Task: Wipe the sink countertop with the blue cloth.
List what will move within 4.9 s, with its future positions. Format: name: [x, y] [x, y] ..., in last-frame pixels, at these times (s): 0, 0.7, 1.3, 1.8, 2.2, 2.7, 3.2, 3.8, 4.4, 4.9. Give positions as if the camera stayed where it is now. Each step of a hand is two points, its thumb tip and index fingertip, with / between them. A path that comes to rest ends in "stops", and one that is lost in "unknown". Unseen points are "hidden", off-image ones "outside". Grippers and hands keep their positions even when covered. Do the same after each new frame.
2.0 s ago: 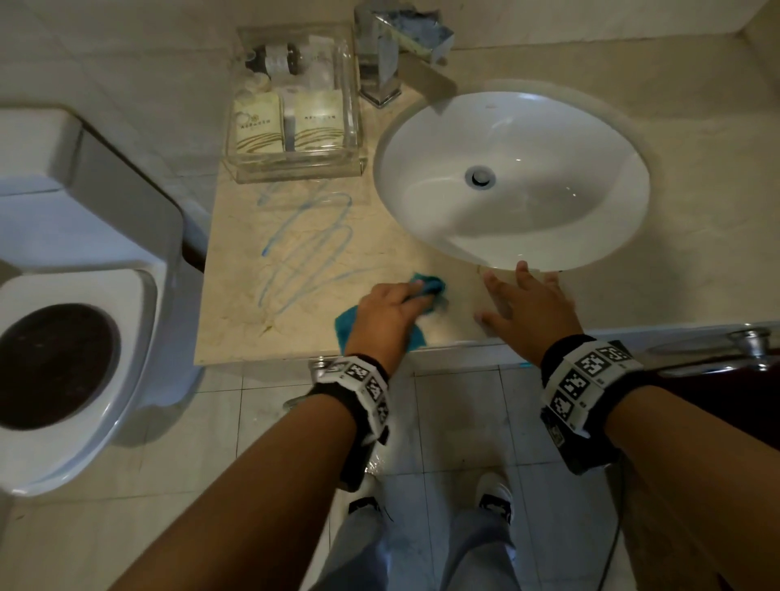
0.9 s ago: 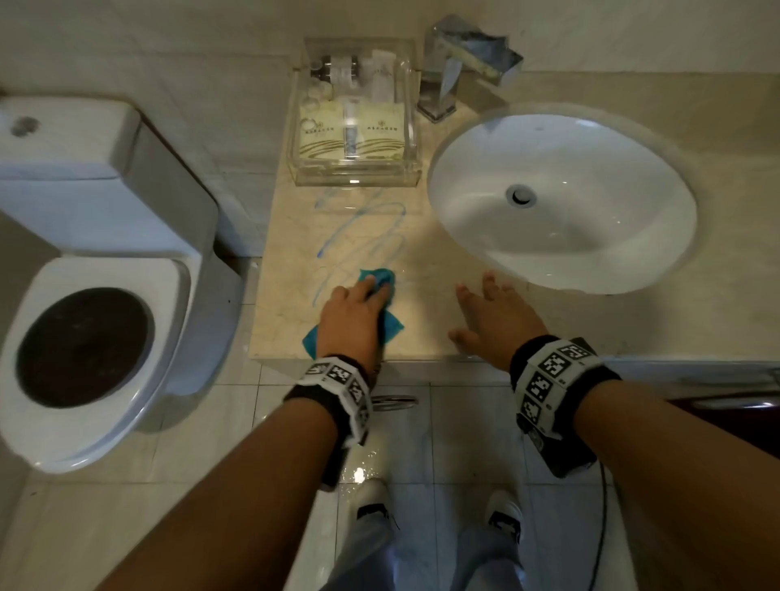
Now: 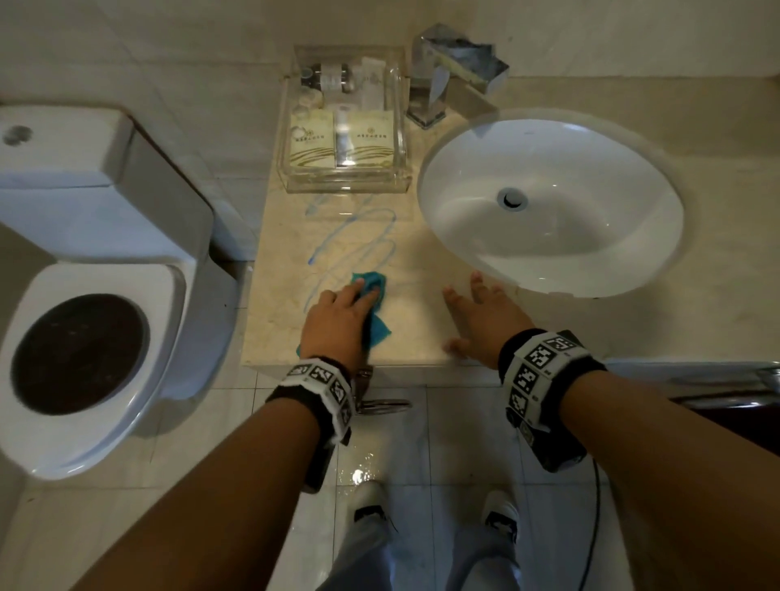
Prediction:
blue cloth: [363, 314] [388, 330] [415, 335] [384, 331] [297, 322] [300, 310] [343, 319] [340, 302] [362, 305] [433, 307]
left hand: [363, 322]/[376, 281] [399, 346]/[415, 323] [435, 363]/[449, 339] [399, 344]/[415, 322] [293, 331]/[307, 311] [301, 324]/[315, 294] [343, 331]/[365, 299] [344, 308]/[359, 274] [366, 323]/[385, 286] [435, 315]/[459, 288]
right hand: [442, 344]/[446, 284] [440, 342]/[446, 284] [443, 340]/[444, 284] [441, 343]/[445, 282] [419, 340]/[435, 279] [416, 341]/[432, 271] [415, 341]/[430, 271] [417, 339]/[430, 270] [466, 337]/[482, 281] [464, 338]/[480, 282]

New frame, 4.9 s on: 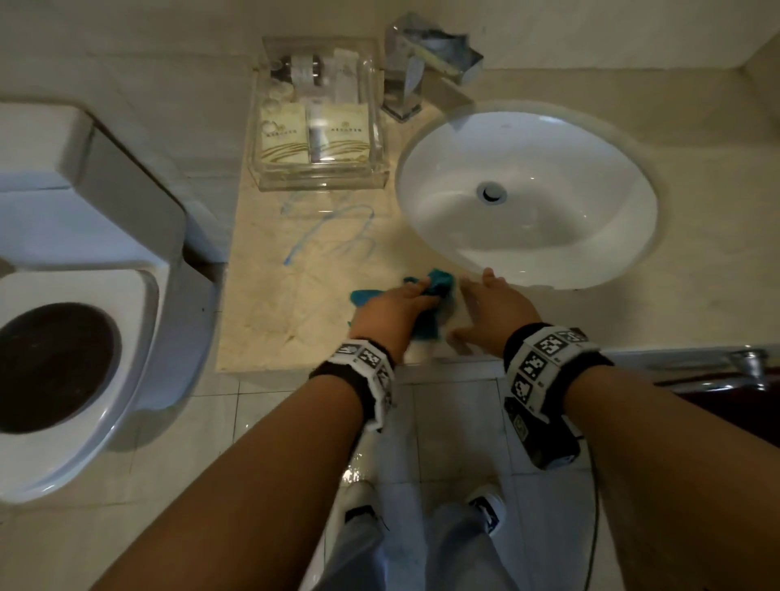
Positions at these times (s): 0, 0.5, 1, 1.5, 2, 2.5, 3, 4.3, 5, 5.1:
blue cloth: [414, 305] [399, 307] [383, 309] [261, 297] [312, 290] [320, 307] [328, 302] [306, 245] [332, 253] [348, 268]
left hand: [417, 313]/[440, 284] [420, 317]/[442, 292] [405, 316]/[427, 281] [275, 313]/[281, 275] [332, 309]/[342, 286] [332, 319]/[361, 283] [350, 305]/[371, 272] [330, 250]/[339, 214] [358, 269]/[371, 231] [375, 280]/[392, 247]
right hand: [446, 335]/[461, 277] [444, 333]/[460, 271] [446, 337]/[462, 272] [380, 331]/[392, 250] [379, 330]/[393, 249] [378, 331]/[391, 249] [377, 330]/[389, 249] [372, 310]/[374, 225] [385, 317]/[399, 234] [384, 318]/[399, 233]

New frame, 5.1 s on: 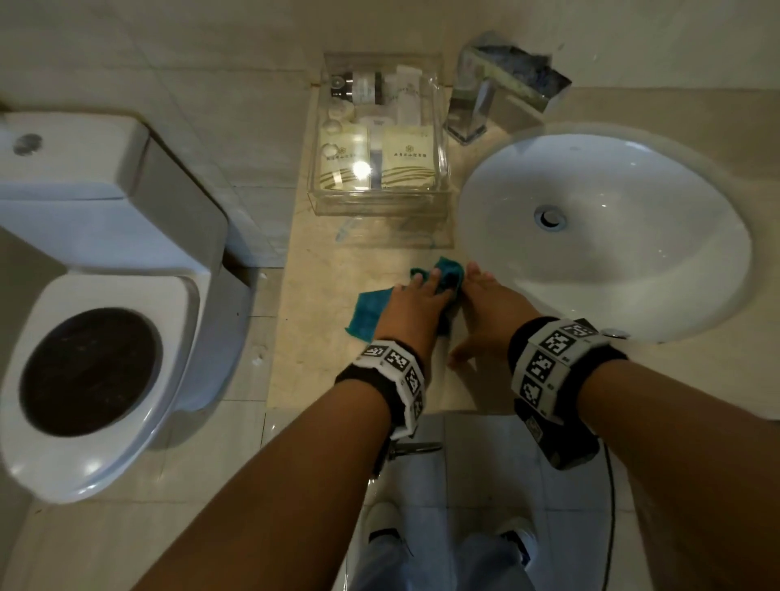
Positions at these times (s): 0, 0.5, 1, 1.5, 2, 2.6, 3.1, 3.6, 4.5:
blue cloth: [403, 301] [396, 265] [412, 265] [341, 272] [362, 272] [384, 279] [425, 301] [400, 322] [443, 346]
left hand: [433, 317]/[451, 281] [423, 286]/[438, 245] [437, 274]/[452, 244] [346, 290]/[355, 252] [376, 283]/[390, 246] [394, 298]/[411, 255] [450, 326]/[466, 286] [434, 337]/[445, 295] [458, 359]/[473, 328]
right hand: [444, 362]/[461, 267] [447, 360]/[461, 263] [446, 361]/[460, 262] [419, 351]/[408, 259] [417, 350]/[409, 262] [442, 361]/[448, 283] [472, 375]/[488, 287] [472, 375]/[487, 296] [472, 394]/[491, 309]

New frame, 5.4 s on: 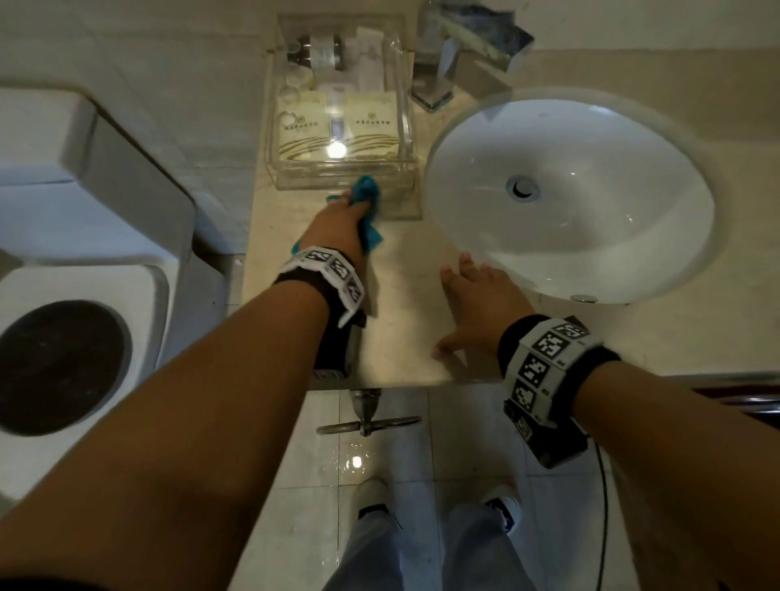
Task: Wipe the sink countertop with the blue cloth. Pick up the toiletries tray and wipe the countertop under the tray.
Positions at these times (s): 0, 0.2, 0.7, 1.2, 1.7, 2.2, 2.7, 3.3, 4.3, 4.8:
blue cloth: [355, 217] [328, 227] [313, 228] [393, 304] [482, 77] outside outside outside outside outside
left hand: [362, 239]/[368, 197] [346, 255]/[351, 207] [329, 247]/[334, 208] [417, 314]/[430, 281] [455, 59]/[475, 14] outside outside outside outside outside
right hand: [429, 355]/[444, 263] [429, 355]/[442, 263] [429, 356]/[445, 263] [439, 353]/[446, 269] [513, 117]/[495, 33] outside outside outside outside outside

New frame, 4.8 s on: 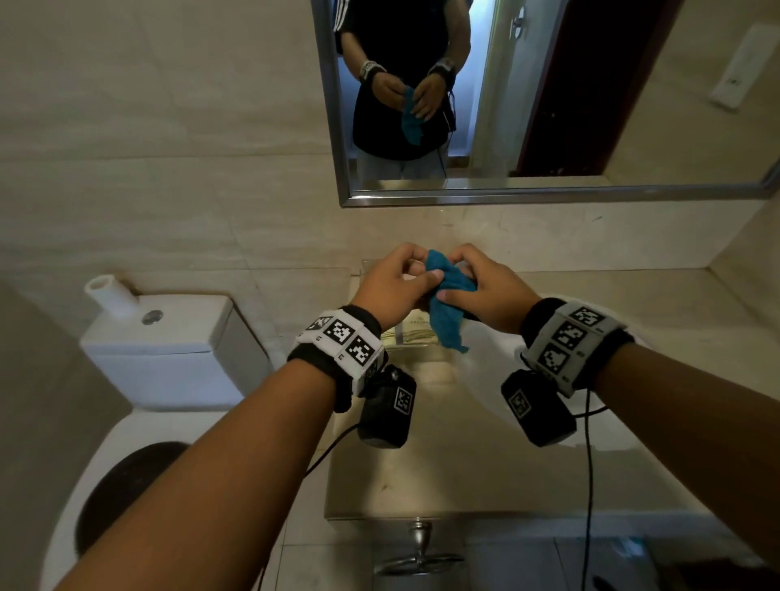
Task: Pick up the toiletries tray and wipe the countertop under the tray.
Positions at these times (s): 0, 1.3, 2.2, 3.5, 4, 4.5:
blue cloth: [447, 299] [455, 325] [447, 316] [439, 320] [411, 306] [401, 314]
clear toiletries tray: [409, 322] [409, 322] [392, 284] [386, 283] [348, 268] [302, 284]
left hand: [439, 272]/[437, 266] [371, 320]/[364, 305] [383, 310]/[362, 298] [383, 314]/[360, 289] [344, 286]/[315, 275] [299, 297]/[270, 283]
right hand: [433, 294]/[444, 269] [445, 312]/[451, 315] [436, 305]/[448, 299] [435, 318]/[434, 305] [407, 306]/[405, 291] [394, 296]/[399, 292]

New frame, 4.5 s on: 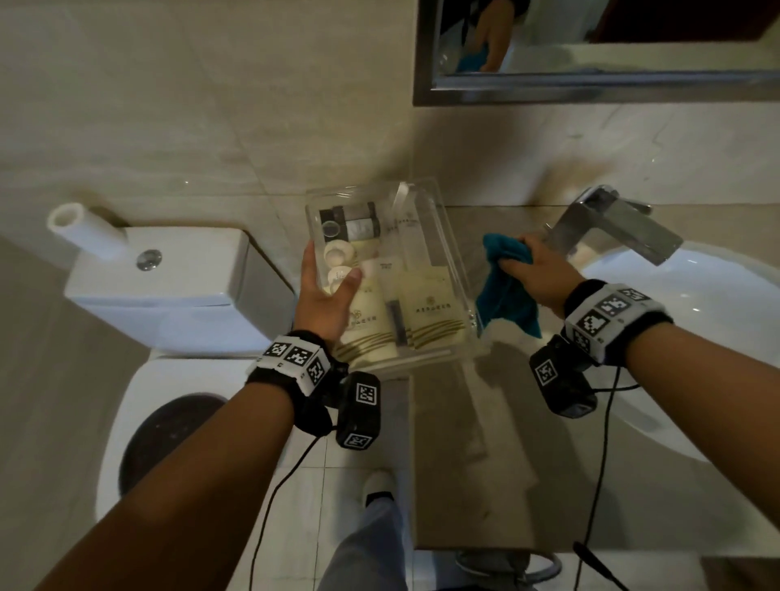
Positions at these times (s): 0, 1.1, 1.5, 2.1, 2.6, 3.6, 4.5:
blue cloth: [505, 286] [474, 347] [483, 317] [441, 344] [440, 352] [452, 365] [475, 372]
clear toiletries tray: [390, 275] [378, 293] [378, 294] [340, 307] [341, 301] [352, 289] [379, 288]
left hand: [359, 265]/[311, 237] [352, 289]/[311, 259] [351, 291]/[311, 263] [313, 307]/[263, 292] [314, 306]/[267, 285] [326, 295]/[275, 276] [358, 287]/[302, 264]
right hand: [497, 260]/[501, 252] [478, 347]/[473, 330] [491, 325]/[488, 312] [449, 348]/[439, 330] [425, 352]/[436, 348] [461, 363]/[450, 348] [464, 379]/[469, 357]

